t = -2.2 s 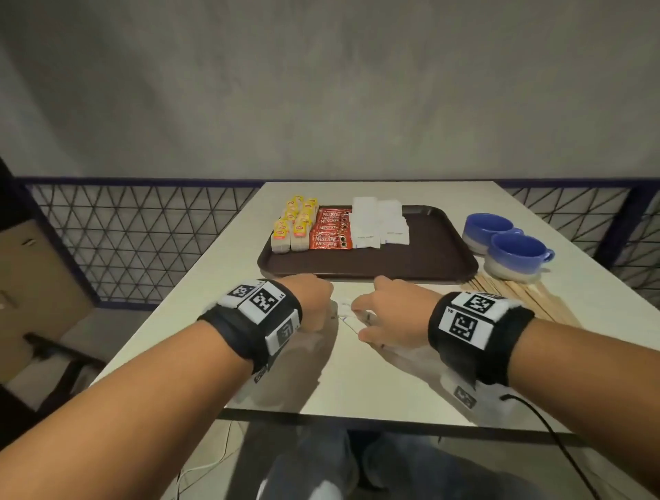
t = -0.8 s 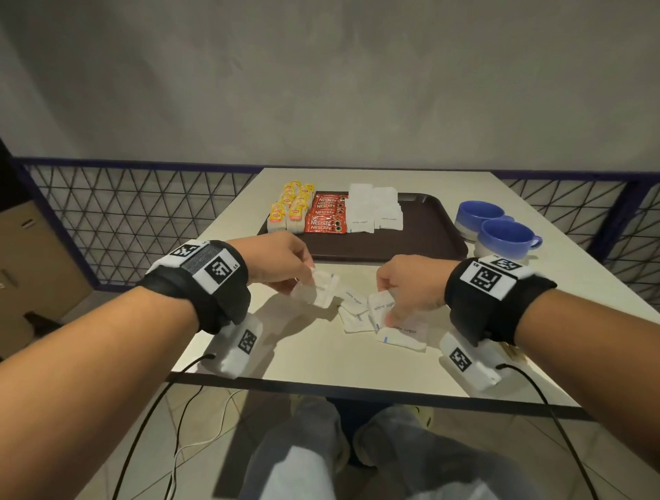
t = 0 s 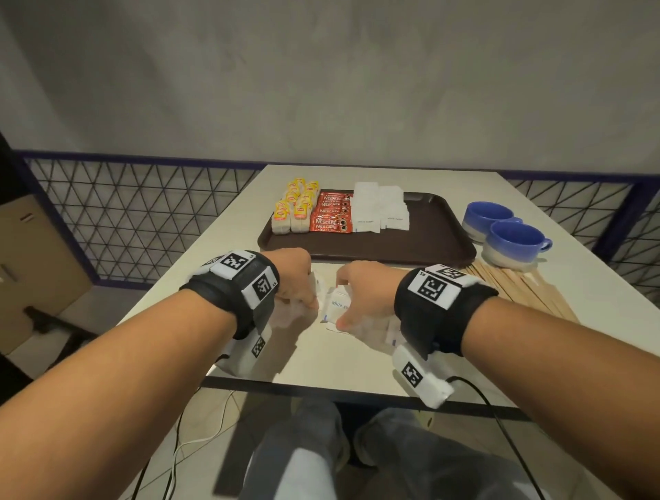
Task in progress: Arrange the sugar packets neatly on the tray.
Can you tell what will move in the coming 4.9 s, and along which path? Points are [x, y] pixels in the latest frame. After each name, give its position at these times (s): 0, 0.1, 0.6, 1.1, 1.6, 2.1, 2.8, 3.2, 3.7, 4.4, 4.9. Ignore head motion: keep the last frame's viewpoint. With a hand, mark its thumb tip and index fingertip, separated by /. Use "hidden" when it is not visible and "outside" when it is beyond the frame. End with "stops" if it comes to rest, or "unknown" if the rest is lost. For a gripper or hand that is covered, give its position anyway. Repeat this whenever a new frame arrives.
bunch of white sugar packets: [336, 305] [334, 308] [343, 322] [418, 342] [421, 335] [385, 217] [341, 187] [347, 184] [339, 178] [332, 182] [333, 191]
white sugar packet: hidden hidden hidden hidden hidden hidden hidden hidden hidden [365, 200] [398, 219]
left hand: [315, 306]/[300, 295] [312, 301]/[299, 295] [282, 289]/[300, 292] [329, 285]/[335, 279] [347, 300]/[360, 279] [363, 198]/[377, 231] [349, 205]/[355, 201] [353, 211]/[358, 203] [354, 196]/[356, 194] [343, 203]/[339, 195] [341, 206]/[339, 202]
right hand: [336, 326]/[340, 289] [337, 327]/[338, 289] [343, 336]/[346, 299] [411, 353]/[402, 311] [413, 348]/[408, 310] [382, 247]/[375, 237] [345, 204]/[348, 190] [359, 206]/[360, 197] [351, 207]/[353, 192] [370, 205]/[370, 196] [404, 218]/[406, 217]

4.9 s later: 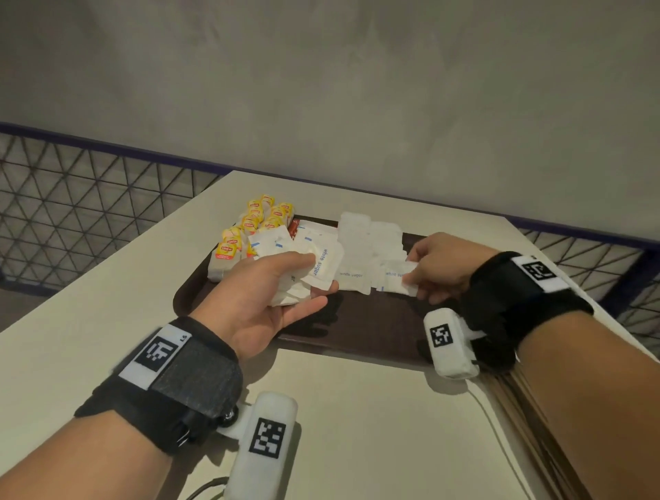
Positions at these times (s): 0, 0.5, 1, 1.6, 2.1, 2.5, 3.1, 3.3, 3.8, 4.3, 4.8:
bunch of white sugar packets: [301, 260] [303, 260] [308, 260] [294, 260] [295, 264] [281, 255] [282, 254] [282, 254] [285, 261] [302, 270] [300, 270]
white sugar packet: hidden hidden hidden [341, 261] [349, 244] [359, 287] [349, 279] stops
white sugar packet: hidden hidden hidden hidden hidden hidden hidden hidden [330, 249] [351, 252] [394, 281]
left hand: [317, 258]/[315, 247] [314, 261]/[312, 248] [320, 268]/[318, 254] [329, 266]/[326, 246] [321, 260]/[323, 252] [298, 251]/[299, 246] [294, 251]/[296, 246] [295, 251]/[296, 246] [314, 257]/[314, 251] [325, 259]/[329, 252] [310, 273]/[319, 254]
right hand: [406, 278]/[408, 275] [387, 293]/[397, 279] [384, 288]/[399, 265] [349, 270]/[358, 265] [358, 263]/[358, 255] [371, 280]/[370, 283] [355, 290]/[368, 277] [355, 288]/[372, 277] [359, 243]/[369, 252] [362, 250]/[359, 251] [392, 272]/[385, 271]

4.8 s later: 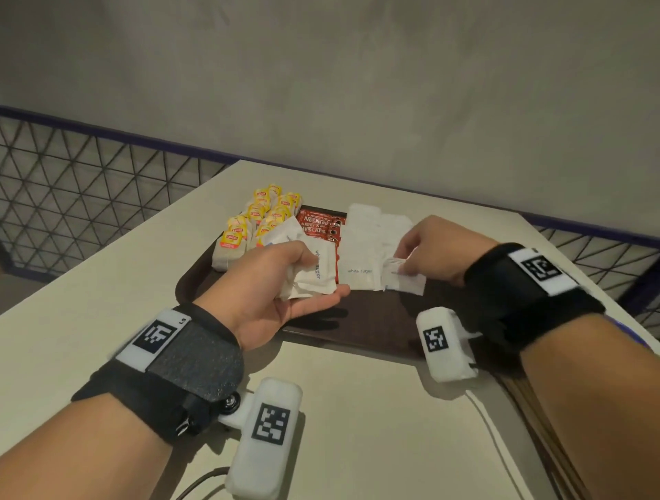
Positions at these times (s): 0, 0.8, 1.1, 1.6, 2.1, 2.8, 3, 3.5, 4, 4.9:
bunch of white sugar packets: [307, 261] [311, 258] [314, 273] [313, 272] [316, 268] [322, 267] [322, 268] [327, 267] [304, 274] [294, 262]
white sugar packet: hidden hidden [359, 260] [359, 263] [418, 269] [400, 278] [399, 276] hidden hidden hidden
white sugar packet: hidden hidden hidden hidden hidden hidden hidden [346, 268] [364, 272] [364, 282]
left hand: [318, 264]/[328, 244] [332, 256]/[335, 246] [335, 264]/[342, 253] [343, 273]/[345, 256] [320, 260]/[322, 247] [322, 261]/[320, 246] [325, 260]/[323, 245] [333, 263]/[330, 247] [334, 256]/[338, 250] [290, 257]/[305, 239]
right hand: [403, 265]/[395, 264] [339, 259]/[343, 259] [366, 276]/[366, 268] [371, 270]/[368, 267] [436, 276]/[432, 268] [406, 296]/[416, 273] [407, 294]/[415, 271] [381, 248]/[384, 259] [376, 280]/[376, 286] [386, 286]/[384, 288]

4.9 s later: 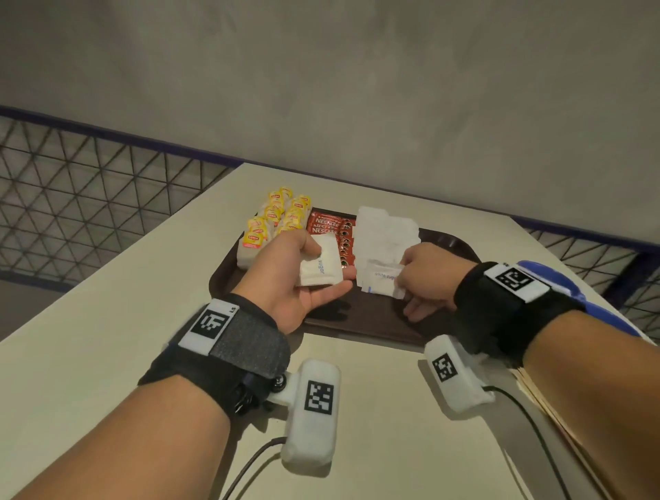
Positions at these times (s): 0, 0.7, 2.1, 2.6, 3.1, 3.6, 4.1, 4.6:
bunch of white sugar packets: [321, 261] [325, 264] [369, 275] hidden hidden hidden hidden hidden
white sugar packet: hidden hidden [403, 264] [415, 261] [434, 286] [418, 277] [415, 273] [425, 280]
left hand: [319, 256]/[330, 239] [325, 256]/[333, 241] [366, 260]/[373, 259] [348, 241]/[354, 238] [349, 242]/[347, 236] [351, 245]/[354, 238] [351, 249]/[354, 243] [358, 262]/[362, 254]
right hand: [402, 283]/[400, 285] [379, 293]/[387, 258] [400, 273]/[396, 266] [416, 266]/[408, 264] [424, 291]/[437, 278] [418, 293]/[425, 253] [414, 289]/[421, 248] [418, 259]/[435, 238]

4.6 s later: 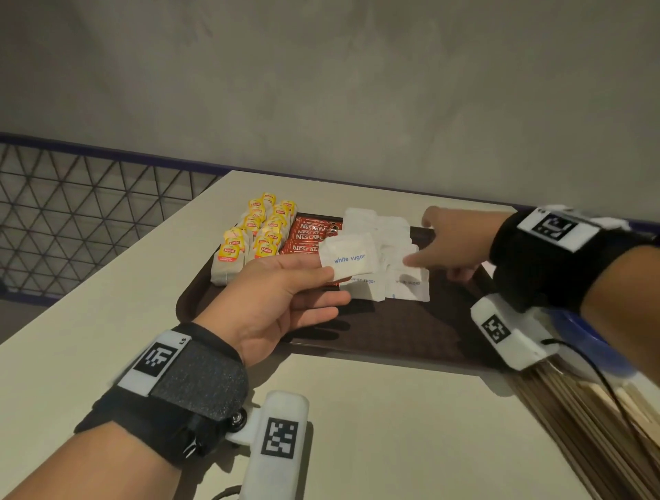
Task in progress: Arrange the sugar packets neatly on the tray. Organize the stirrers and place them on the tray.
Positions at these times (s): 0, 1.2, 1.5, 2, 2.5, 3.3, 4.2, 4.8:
bundle of wooden stirrers: [588, 428] [588, 428] [588, 428] [588, 428] [588, 428] outside outside outside
white sugar packet: [349, 257] [343, 259] [413, 286] [409, 284] [419, 291] stops
left hand: [333, 272]/[340, 262] [332, 259]/[347, 265] [325, 252]/[339, 254] [325, 252]/[339, 252] [334, 247]/[342, 242] outside/[545, 414] outside outside
right hand: [405, 262]/[423, 238] [356, 259]/[363, 262] [418, 283]/[435, 286] [405, 290]/[418, 267] [452, 286]/[470, 285] outside outside outside

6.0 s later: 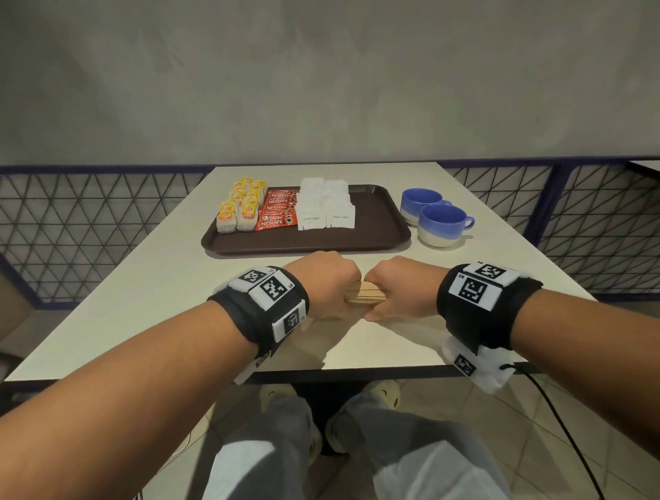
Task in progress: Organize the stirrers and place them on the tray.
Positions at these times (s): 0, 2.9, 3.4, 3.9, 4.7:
bundle of wooden stirrers: [366, 294] hidden hidden [359, 247] [352, 258]

